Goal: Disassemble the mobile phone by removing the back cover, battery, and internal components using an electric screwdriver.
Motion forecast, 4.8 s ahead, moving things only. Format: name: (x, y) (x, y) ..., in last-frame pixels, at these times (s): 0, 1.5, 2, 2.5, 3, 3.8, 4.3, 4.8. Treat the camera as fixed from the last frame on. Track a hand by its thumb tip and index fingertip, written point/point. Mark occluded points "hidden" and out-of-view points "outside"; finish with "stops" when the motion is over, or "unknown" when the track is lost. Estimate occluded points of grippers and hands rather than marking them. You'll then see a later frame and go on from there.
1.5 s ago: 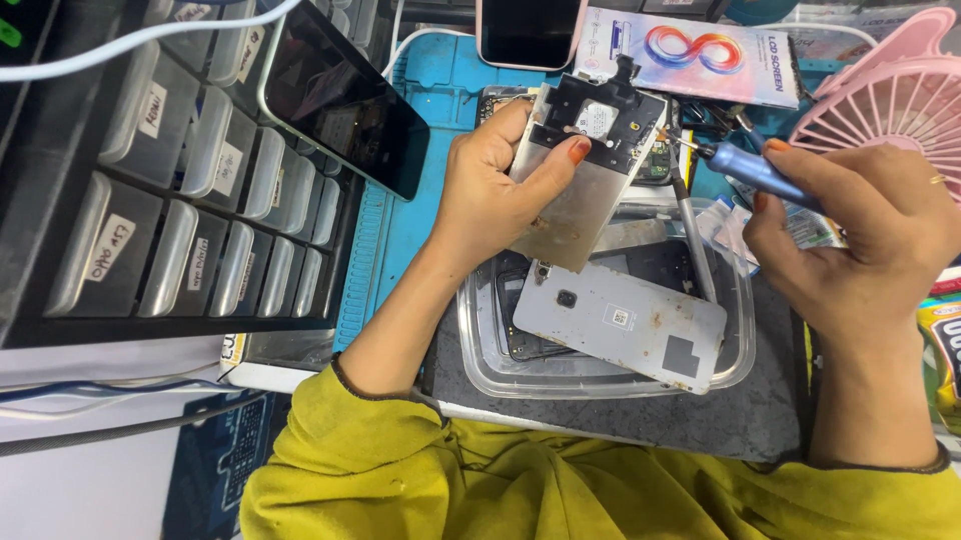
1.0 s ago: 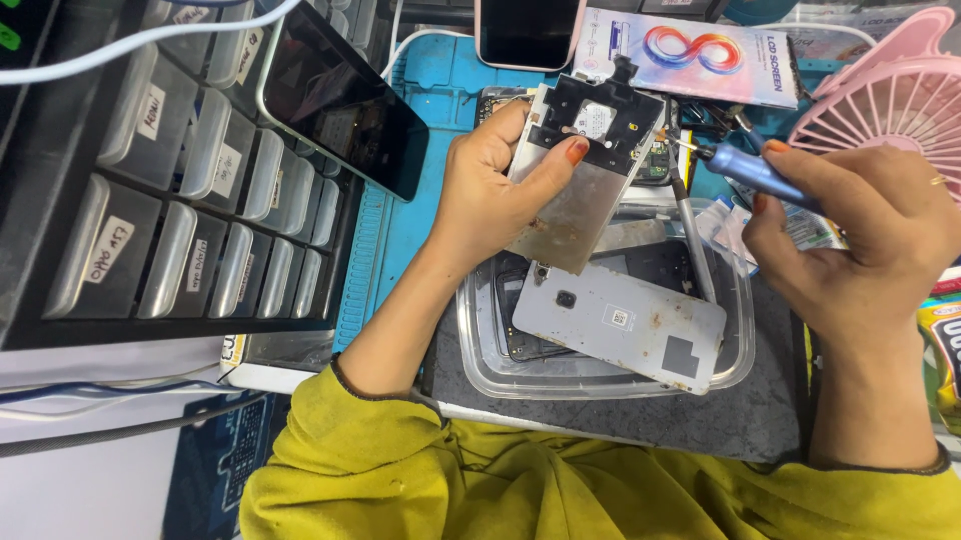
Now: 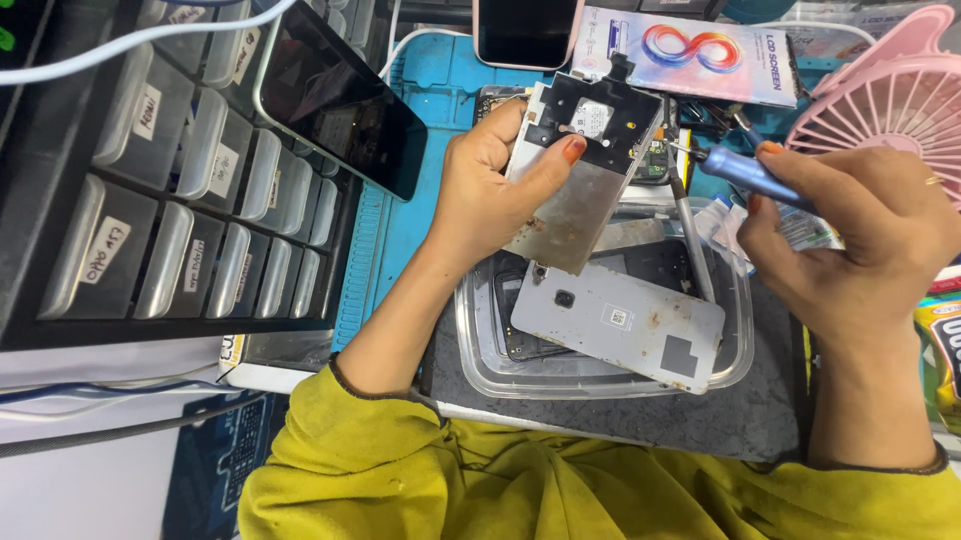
blue electric screwdriver: (763, 179) (729, 204) (660, 228) (659, 229) (674, 222) (673, 233) (767, 181) (805, 173)
metal shield plate with black end: (580, 168) (559, 154) (544, 123) (540, 125) (559, 138) (573, 159) (598, 177) (600, 163)
left hand: (571, 141)/(520, 167) (553, 118)/(554, 96) (501, 94)/(563, 58) (492, 96)/(568, 63) (515, 108)/(602, 86) (536, 128)/(627, 124) (603, 151)/(589, 126) (582, 148)/(580, 119)
right hand: (763, 181)/(768, 153) (735, 207)/(730, 181) (674, 233)/(661, 211) (670, 234)/(660, 210) (687, 228)/(675, 202) (680, 239)/(668, 217) (757, 220)/(758, 136) (799, 255)/(813, 101)

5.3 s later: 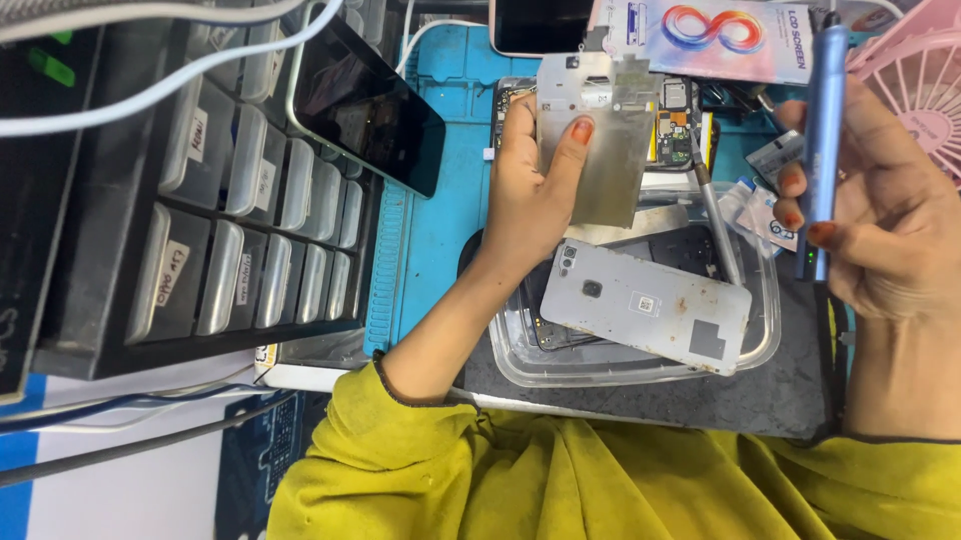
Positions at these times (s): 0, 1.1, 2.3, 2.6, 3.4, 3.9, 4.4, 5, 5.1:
blue electric screwdriver: (823, 143) (860, 316) (830, 330) (776, 330) (773, 322) (777, 317) stops
metal shield plate with black end: (601, 138) (593, 214) (513, 204) stops
grey phone back cover: (646, 305) (646, 305) (758, 188) (765, 167) (762, 162) (764, 153) stops
left hand: (583, 124)/(575, 102) (610, 198)/(584, 153) (685, 186)/(692, 163) (683, 175)/(687, 141) (682, 176)/(678, 140) (678, 167)/(672, 135) stops
right hand: (810, 230)/(826, 78) (859, 402)/(866, 246) (815, 347)/(825, 302) (773, 342)/(770, 306) (774, 335)/(774, 301) (777, 326)/(780, 294) stops

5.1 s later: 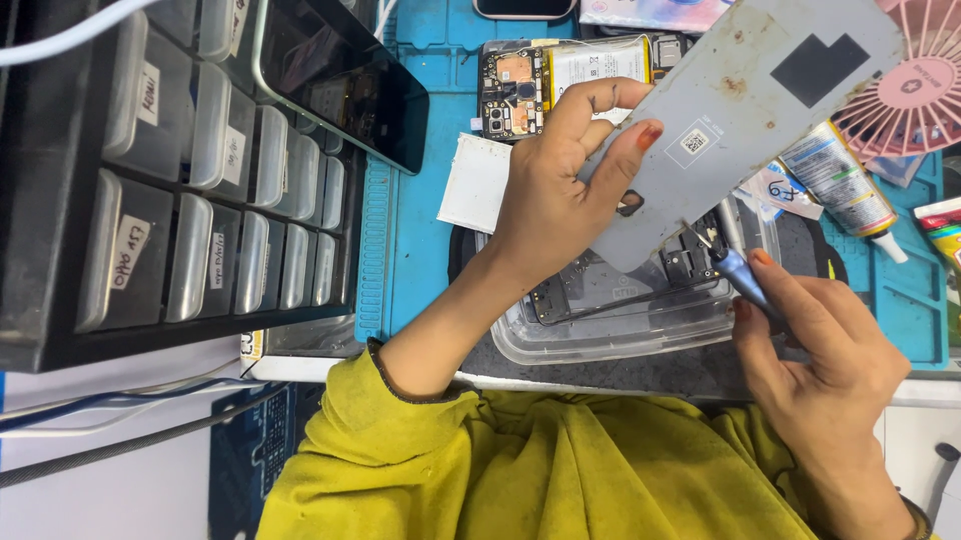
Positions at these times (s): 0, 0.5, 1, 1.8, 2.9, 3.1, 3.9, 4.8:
blue electric screwdriver: (752, 287) (748, 287) (756, 288) (778, 281) (810, 323) (797, 296) (772, 308) (753, 361)
grey phone back cover: (725, 117) (728, 118) (729, 118) (705, 108) (626, 51) (616, 47) (690, 130) (755, 148)
left hand: (646, 138)/(638, 105) (647, 139)/(640, 104) (648, 138)/(640, 105) (639, 134)/(635, 96) (570, 68)/(559, 16) (559, 66)/(544, 14) (660, 170)/(667, 147) (652, 185)/(668, 211)
right hand: (752, 295)/(758, 262) (748, 296)/(754, 266) (758, 295)/(764, 265) (761, 308)/(780, 247) (869, 371)/(772, 220) (840, 358)/(789, 211) (796, 393)/(783, 231) (743, 332)/(694, 244)

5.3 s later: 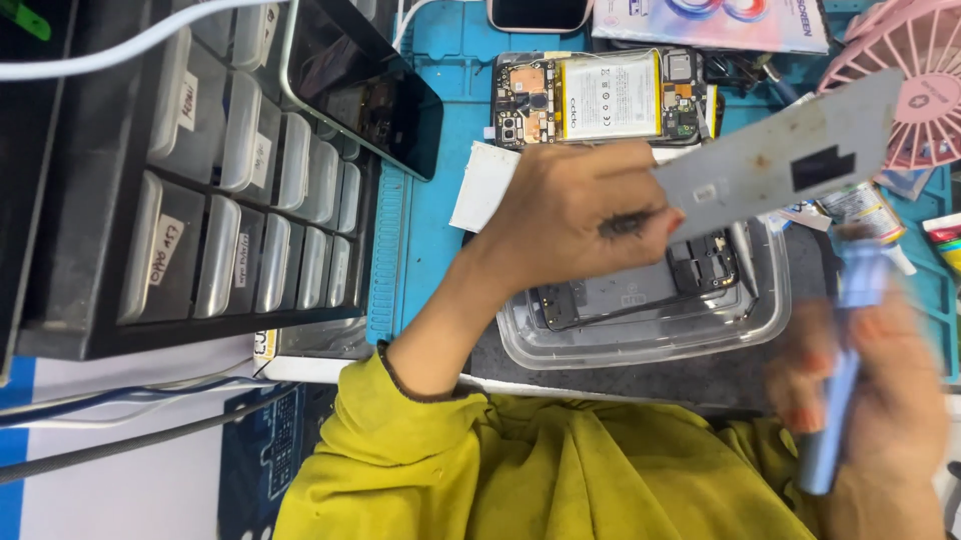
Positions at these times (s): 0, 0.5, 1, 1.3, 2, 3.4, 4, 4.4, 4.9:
blue electric screwdriver: (841, 360) (957, 421) (897, 278) (860, 289) (760, 291) (916, 270) (866, 182) stops
grey phone back cover: (743, 174) (800, 157) (691, 63) (690, 77) (719, 112) (648, 86) (624, 128) (630, 131) (621, 127)
left hand: (665, 204)/(652, 223) (718, 240)/(749, 202) (657, 147)/(610, 27) (653, 149)/(622, 32) (660, 155)/(649, 69) (634, 143)/(607, 80) (638, 145)/(638, 126) (639, 150)/(642, 129) (634, 144)/(635, 122)
right hand: (860, 319)/(847, 243) outside (889, 359)/(928, 228) (835, 384)/(887, 230) (757, 315)/(763, 265) outside/(938, 284) (835, 166)/(826, 176) (825, 160)/(822, 175) (821, 167)/(816, 191)

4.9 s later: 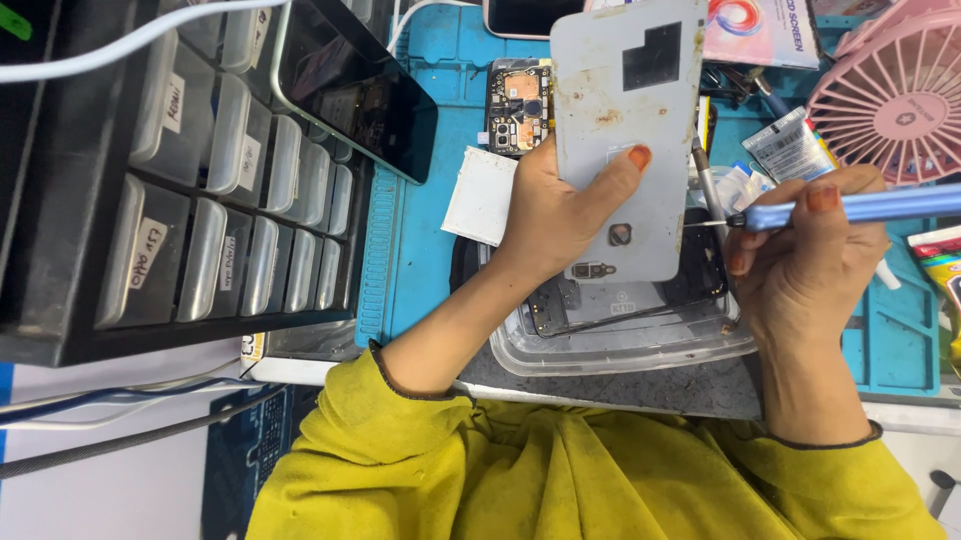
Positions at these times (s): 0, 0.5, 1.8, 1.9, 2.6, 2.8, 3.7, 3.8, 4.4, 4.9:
right hand: (820, 185)/(814, 208) (820, 190)/(813, 207) (815, 189)/(807, 209) (820, 189)/(811, 203) (813, 193)/(810, 208) (802, 198)/(803, 209) (797, 198)/(802, 215) (798, 199)/(800, 213) (802, 199)/(799, 215) (795, 204)/(790, 217)

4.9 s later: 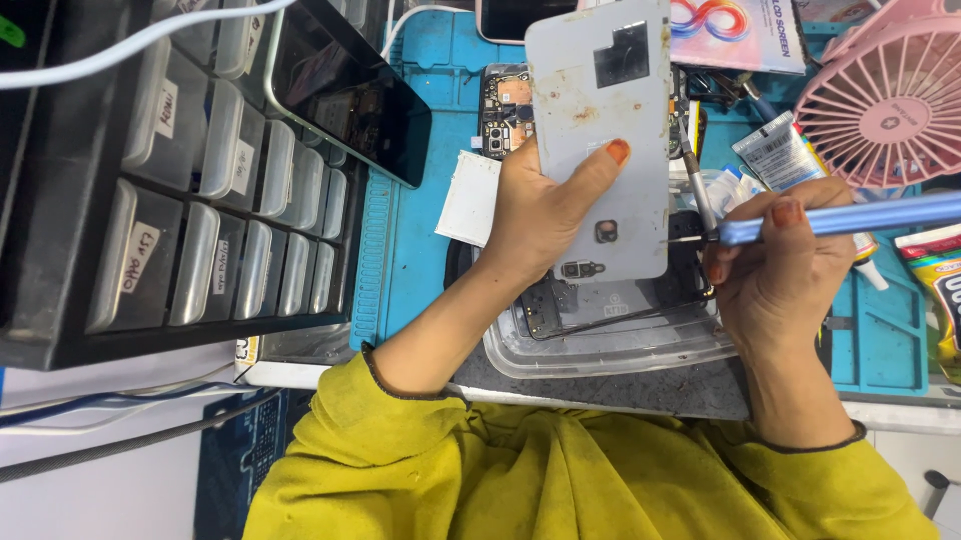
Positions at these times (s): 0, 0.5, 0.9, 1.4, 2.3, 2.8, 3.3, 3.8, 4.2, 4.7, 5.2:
blue electric screwdriver: (838, 219) (844, 218) (845, 219) (847, 220) (845, 223) (839, 226) (848, 230) (848, 231) (845, 230) (838, 233) (785, 286)
grey phone back cover: (602, 138) (620, 151) (615, 145) (622, 155) (613, 146) (605, 142) (610, 148) (612, 150) (613, 152) (606, 150) (687, 174)
left hand: (618, 150)/(620, 127) (630, 166)/(633, 146) (626, 161)/(627, 141) (633, 170)/(635, 149) (626, 161)/(628, 140) (618, 157)/(619, 135) (624, 161)/(624, 139) (623, 162)/(624, 141) (625, 164)/(625, 142) (620, 159)/(620, 140) (671, 220)/(686, 190)
right hand: (784, 206)/(780, 219) (795, 197)/(790, 213) (799, 201)/(791, 213) (800, 201)/(795, 212) (798, 205)/(793, 216) (784, 209)/(789, 219) (802, 211)/(806, 218) (804, 210)/(806, 218) (798, 209)/(801, 217) (781, 215)/(786, 222) (704, 223)/(759, 216)

